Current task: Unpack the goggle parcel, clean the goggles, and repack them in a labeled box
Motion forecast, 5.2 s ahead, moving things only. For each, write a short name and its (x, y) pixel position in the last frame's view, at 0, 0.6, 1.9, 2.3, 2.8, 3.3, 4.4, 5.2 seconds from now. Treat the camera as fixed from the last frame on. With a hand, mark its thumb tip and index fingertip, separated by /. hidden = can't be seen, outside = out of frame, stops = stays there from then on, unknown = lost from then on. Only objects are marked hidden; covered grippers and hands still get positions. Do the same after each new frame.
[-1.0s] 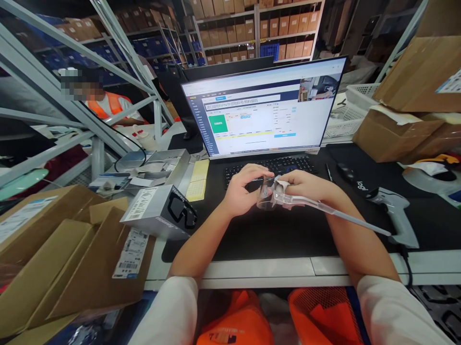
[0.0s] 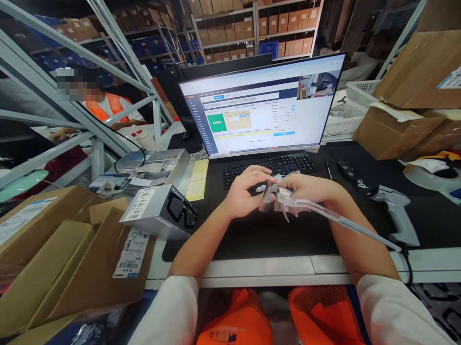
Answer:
clear goggles with gray arms: (272, 196) (266, 191) (279, 186) (282, 190) (283, 191) (273, 193) (275, 178) (279, 175)
light gray cleaning cloth: (282, 198) (284, 187) (312, 178) (304, 174) (319, 163) (279, 184) (281, 189) (287, 189)
left hand: (277, 198)/(277, 183) (272, 194)/(272, 178) (259, 180)/(269, 173) (264, 185)/(276, 178) (268, 185)/(277, 181) (263, 182)/(276, 169) (260, 178)/(271, 170) (273, 187)/(281, 178)
right hand: (285, 205)/(283, 207) (281, 190)/(283, 194) (310, 151)/(297, 167) (296, 154)/(298, 162) (332, 132)/(336, 151) (276, 190)/(292, 198) (288, 171)/(301, 185) (290, 170)/(301, 183)

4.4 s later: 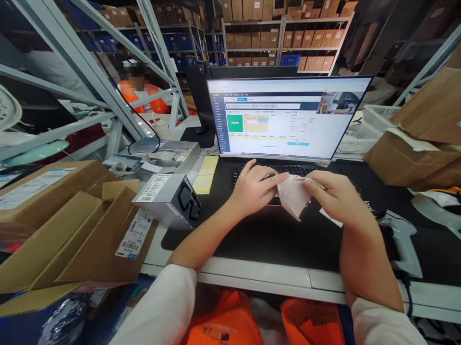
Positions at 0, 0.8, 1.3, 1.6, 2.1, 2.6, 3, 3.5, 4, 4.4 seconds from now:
clear goggles with gray arms: (290, 184) (294, 182) (281, 180) (289, 186) (290, 196) (280, 177) (253, 168) (272, 178) (280, 177) (280, 178)
light gray cleaning cloth: (294, 196) (299, 197) (302, 189) (290, 210) (299, 206) (328, 164) (368, 161) (286, 186) (291, 183) (288, 180)
left hand: (274, 182)/(286, 176) (285, 192)/(295, 186) (275, 183)/(280, 179) (285, 193)/(295, 186) (284, 192)/(294, 181) (270, 173)/(272, 162) (265, 171)/(266, 158) (276, 184)/(278, 168) (280, 183)/(280, 172) (279, 183)/(279, 172)
right hand: (305, 180)/(314, 195) (306, 179)/(314, 193) (318, 185)/(316, 173) (288, 195)/(297, 208) (290, 194)/(301, 205) (339, 161)/(333, 171) (402, 147)/(387, 145) (301, 172)/(293, 188) (302, 169)/(290, 176) (291, 170)/(293, 174)

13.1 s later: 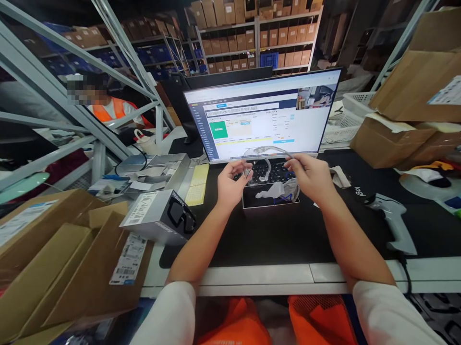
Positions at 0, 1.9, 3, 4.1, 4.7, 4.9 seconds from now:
clear goggles with gray arms: (261, 163) (240, 154) (242, 162) (252, 171) (261, 189) (280, 211)
white translucent protective wrap: (274, 192) hidden (278, 198) (272, 186) (260, 181) (274, 202)
left hand: (254, 171)/(244, 164) (240, 170)/(232, 158) (245, 171)/(241, 169) (250, 178)/(238, 170) (258, 191)/(244, 186) (274, 210)/(269, 194)

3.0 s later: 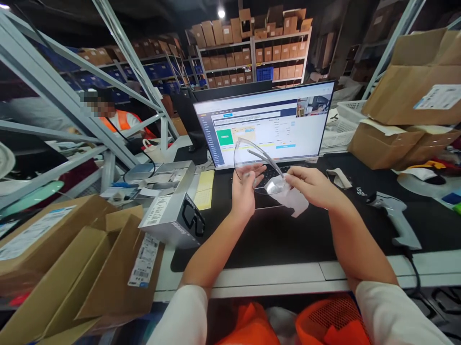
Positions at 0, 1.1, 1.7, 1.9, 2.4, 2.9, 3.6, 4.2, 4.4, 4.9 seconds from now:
clear goggles with gray arms: (254, 163) (263, 171) (273, 185) (291, 206) (281, 176) (281, 179) (273, 181) (273, 186) (276, 186) (270, 183)
white translucent protective wrap: (288, 195) (281, 184) (272, 179) (285, 198) (287, 181) (286, 185) (270, 190) (268, 207) (273, 209) (264, 202)
left hand: (257, 170)/(252, 170) (263, 176)/(250, 171) (271, 188)/(259, 183) (285, 204)/(281, 190) (273, 183)/(265, 178) (269, 190)/(274, 192) (259, 186)/(261, 190) (258, 192)/(262, 197) (258, 193)/(262, 200) (250, 182)/(253, 184)
right hand: (286, 177)/(291, 187) (284, 171)/(287, 178) (278, 186)/(284, 201) (291, 190)/(295, 193) (292, 169)/(296, 179) (290, 174)/(295, 182) (282, 179)/(290, 189) (278, 185)/(286, 196) (279, 185)/(286, 196) (296, 176)/(277, 176)

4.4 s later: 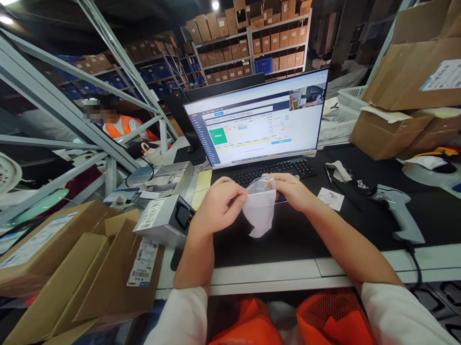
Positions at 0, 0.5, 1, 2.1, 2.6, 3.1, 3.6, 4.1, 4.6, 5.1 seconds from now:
clear goggles with gray arms: (261, 186) (254, 183) (263, 194) (257, 186) (260, 197) (257, 200) (261, 196) (262, 185) (255, 193) (256, 196)
white translucent protective wrap: (259, 210) (250, 203) (258, 218) (292, 208) (303, 190) (281, 181) (269, 192) (269, 184) (257, 192) (258, 195)
left hand: (243, 195)/(247, 201) (233, 183)/(238, 185) (254, 181)/(257, 181) (252, 166)/(261, 164) (254, 192)/(261, 191) (260, 209)/(268, 195) (259, 206)/(270, 188) (253, 198)/(255, 172) (244, 175)/(244, 168) (240, 176)/(244, 168)
right hand: (264, 185)/(273, 195) (279, 176)/(265, 175) (255, 204)/(253, 206) (285, 182)/(281, 196) (338, 146)/(317, 167) (332, 172)/(301, 174) (299, 184)/(284, 211) (277, 181)/(261, 176) (264, 180)/(261, 193) (264, 183)/(259, 196)

